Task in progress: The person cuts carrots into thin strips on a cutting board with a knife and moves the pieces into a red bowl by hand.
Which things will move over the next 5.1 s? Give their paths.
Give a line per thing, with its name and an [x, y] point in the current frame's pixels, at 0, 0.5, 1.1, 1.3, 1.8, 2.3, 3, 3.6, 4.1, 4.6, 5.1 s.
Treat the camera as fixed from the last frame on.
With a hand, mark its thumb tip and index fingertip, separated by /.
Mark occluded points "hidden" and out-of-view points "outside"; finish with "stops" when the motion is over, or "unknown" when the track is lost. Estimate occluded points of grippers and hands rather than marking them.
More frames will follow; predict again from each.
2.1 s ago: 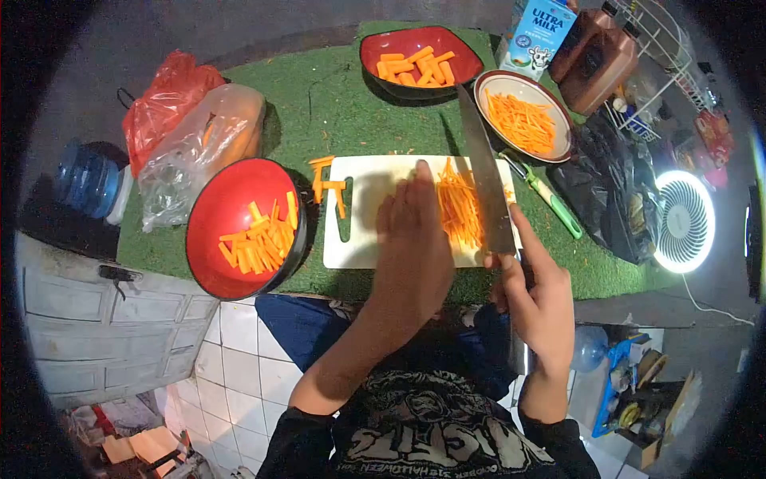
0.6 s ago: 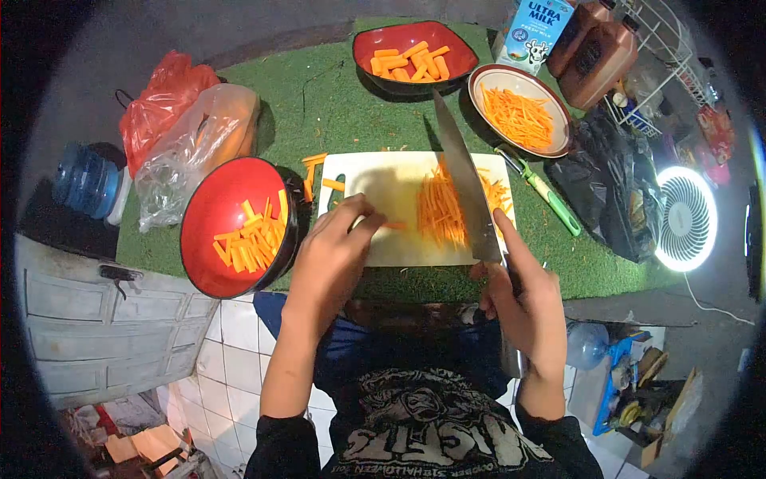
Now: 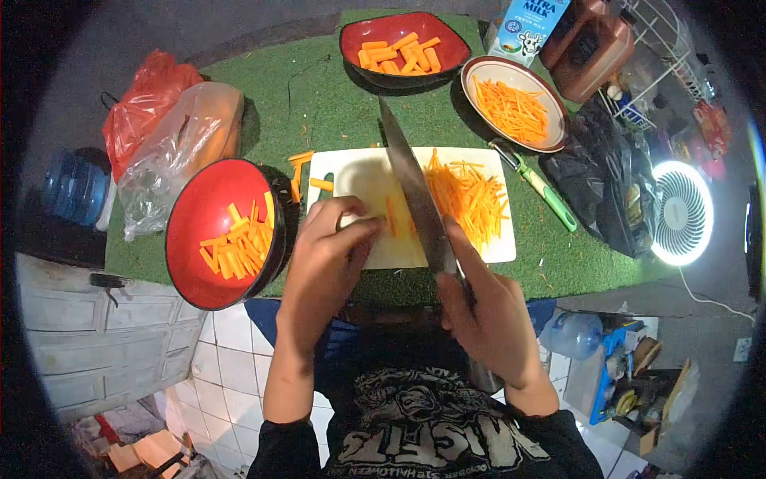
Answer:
large kitchen knife: [426, 216] [408, 214] [399, 208] [388, 203] [395, 198] [391, 203] [393, 191] [426, 192] [453, 198] [479, 191] [482, 191]
left hand: [373, 241]/[375, 226] [392, 239]/[380, 215] [393, 240]/[384, 217] [391, 238]/[383, 217] [390, 241]/[380, 216] [392, 241]/[383, 215] [384, 236]/[380, 219] [387, 222]/[393, 188] [444, 218]/[468, 186] [339, 192]/[336, 176] [384, 208]/[394, 181]
right hand: [451, 281]/[450, 222] [429, 278]/[422, 205] [421, 278]/[415, 202] [417, 268]/[399, 190] [420, 251]/[407, 175] [421, 262]/[404, 185] [402, 230]/[402, 165] [444, 274]/[440, 218] [461, 280]/[456, 234] [490, 255]/[496, 197] [495, 255]/[498, 200]

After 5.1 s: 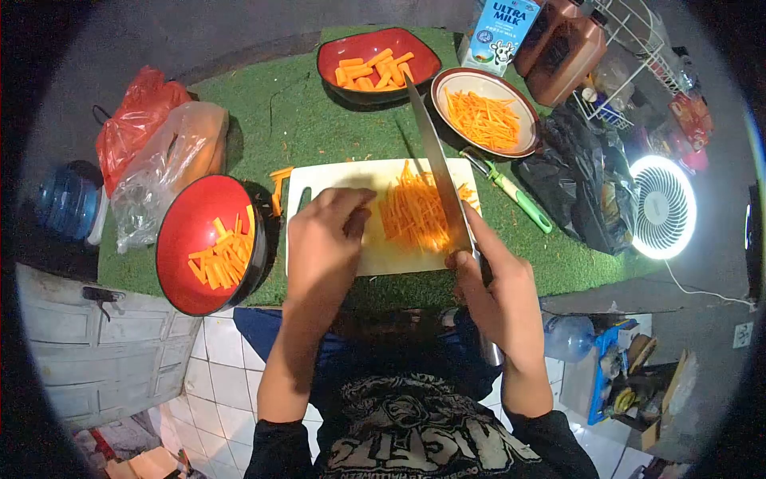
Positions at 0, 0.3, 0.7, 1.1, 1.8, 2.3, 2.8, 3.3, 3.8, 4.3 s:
large kitchen knife: [448, 198] [435, 201] [426, 203] [380, 220] [364, 212] [365, 199] [360, 195] [355, 205] [355, 206] [344, 197]
short carrot slice: hidden hidden [370, 223] [359, 221] [358, 218] [354, 217] [356, 218] [353, 219] [355, 223] hidden
left hand: [357, 219]/[365, 192] [374, 245]/[385, 214] [368, 237]/[360, 212] [357, 242]/[350, 213] [355, 235]/[351, 219] [352, 233]/[351, 216] [353, 232]/[349, 220] [351, 230]/[348, 224] [354, 237]/[352, 218] [348, 236]/[349, 223]
right hand: [464, 259]/[464, 205] [453, 266]/[456, 210] [440, 272]/[443, 212] [403, 264]/[395, 205] [389, 281]/[378, 205] [386, 251]/[375, 183] [374, 243]/[368, 180] [370, 258]/[365, 190] [375, 255]/[367, 186] [358, 237]/[349, 176]

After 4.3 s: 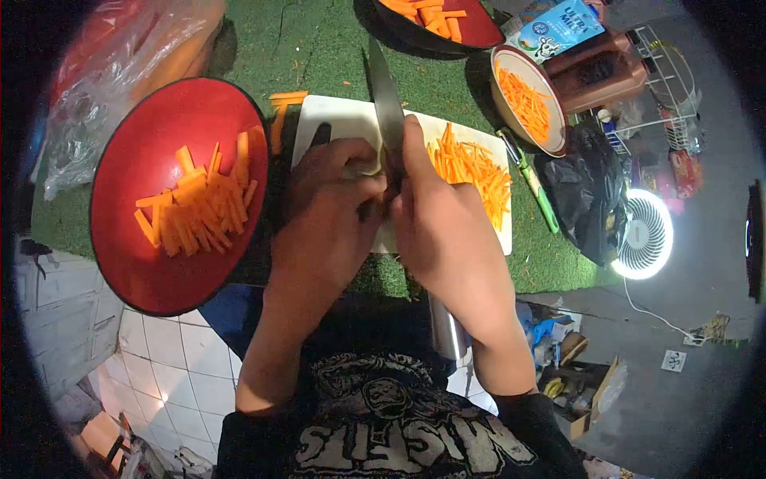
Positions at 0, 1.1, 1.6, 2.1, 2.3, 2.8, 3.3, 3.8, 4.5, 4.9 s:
large kitchen knife: [394, 150] [461, 185] [467, 184] [522, 181] [526, 184] [525, 193] [515, 199] [435, 204] [399, 193] [393, 184]
pile of thin carrot strips: [472, 171] [472, 171] [472, 171] [472, 171] [472, 171] [472, 171] [472, 171] [478, 189] [468, 181] [468, 181]
carrot slice: [287, 102] [287, 102] [287, 102] [287, 102] [300, 113] [337, 145] [377, 181] [372, 189] stops
left hand: [379, 199]/[381, 182] [428, 205]/[465, 173] [428, 195]/[477, 164] [387, 169]/[408, 105] [335, 99]/[320, 74] [314, 77]/[308, 77] [385, 164]/[375, 157] [368, 215]/[366, 177] stops
right hand: [402, 206]/[407, 125] [453, 275]/[458, 239] [459, 264]/[466, 214] [529, 239]/[531, 178] [538, 242]/[537, 184] [535, 259]/[534, 193] [524, 252]/[530, 196] [451, 268]/[459, 196] [426, 276]/[428, 187] [425, 285]/[421, 198]

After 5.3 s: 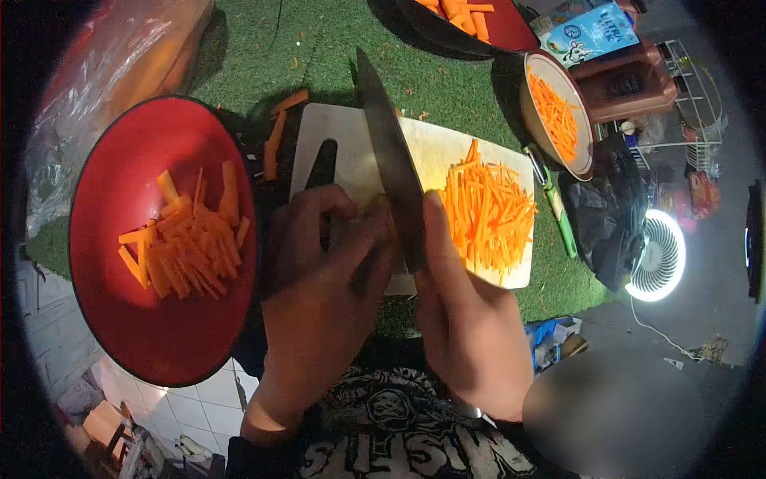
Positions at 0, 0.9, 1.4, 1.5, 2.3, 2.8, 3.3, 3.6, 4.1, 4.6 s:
large kitchen knife: [405, 192] [410, 185] [392, 181] [392, 181] [484, 219] [500, 223] [551, 230] [574, 251] [563, 253] [483, 265]
pile of thin carrot strips: [488, 211] [488, 211] [488, 211] [488, 211] [488, 211] [488, 211] [488, 211] [488, 211] [488, 211] [503, 220]
carrot slice: [291, 101] [291, 101] [291, 101] [291, 101] [291, 101] [291, 101] hidden hidden hidden [404, 229]
left hand: [380, 254]/[380, 212] [387, 256]/[385, 207] [375, 250]/[378, 215] [374, 247]/[377, 216] [438, 271]/[481, 224] [481, 257]/[523, 221] [372, 125]/[377, 74] [319, 74]/[310, 72] [398, 103]/[401, 97] [387, 251]/[397, 221]
right hand: [432, 300]/[434, 206] [426, 271]/[439, 179] [406, 258]/[416, 167] [409, 256]/[416, 165] [470, 319]/[491, 264] [481, 319]/[494, 279] [545, 294]/[560, 240] [561, 309]/[580, 261] [547, 319]/[572, 268] [494, 324]/[503, 265]

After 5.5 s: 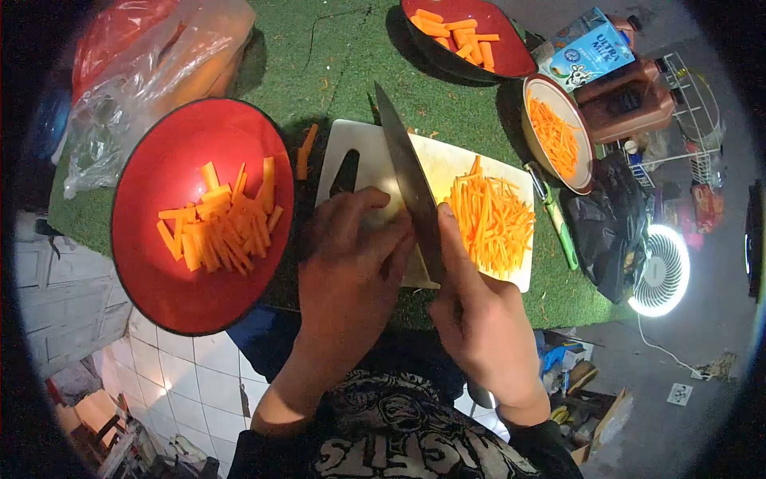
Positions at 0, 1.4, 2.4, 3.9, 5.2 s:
large kitchen knife: [423, 216] [407, 189] [402, 167] [490, 216] [529, 236]
left hand: [400, 246]/[401, 225] [395, 252]/[398, 231] [392, 250]/[392, 234] [406, 248]/[412, 228] [358, 168]/[346, 143]
right hand: [450, 299]/[446, 210] [450, 284]/[428, 196] [418, 229]/[419, 149] [490, 283]/[507, 206] [519, 308]/[541, 252]

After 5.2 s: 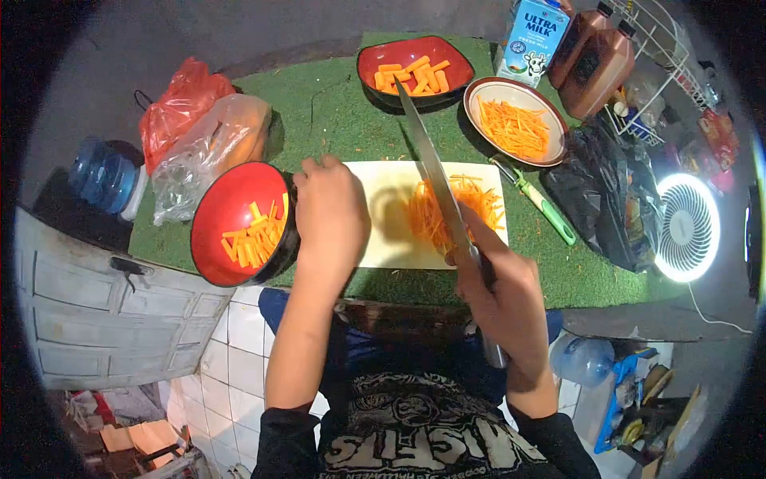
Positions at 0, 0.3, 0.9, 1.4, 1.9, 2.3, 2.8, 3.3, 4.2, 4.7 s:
large kitchen knife: [445, 201] [472, 203] [455, 213] [450, 213] [450, 215] [446, 215] [397, 214] [389, 211] [386, 203] [385, 203]
carrot slice: hidden hidden hidden [384, 211] [378, 209] [375, 210] [373, 213] [367, 211] [367, 210] [359, 205]
left hand: [336, 189]/[328, 176] [330, 173]/[326, 173] [378, 210]/[391, 191] [376, 222]/[380, 201] [380, 219]/[376, 196] [373, 240]/[378, 221] [380, 241]/[376, 221] stops
right hand: [461, 266]/[461, 212] [487, 272]/[490, 218] [475, 277]/[474, 230] [468, 277]/[464, 238] [469, 281]/[469, 234] [465, 275]/[465, 229] [420, 264]/[412, 207] [411, 267]/[402, 203] [405, 253]/[396, 189] [411, 271]/[393, 205]

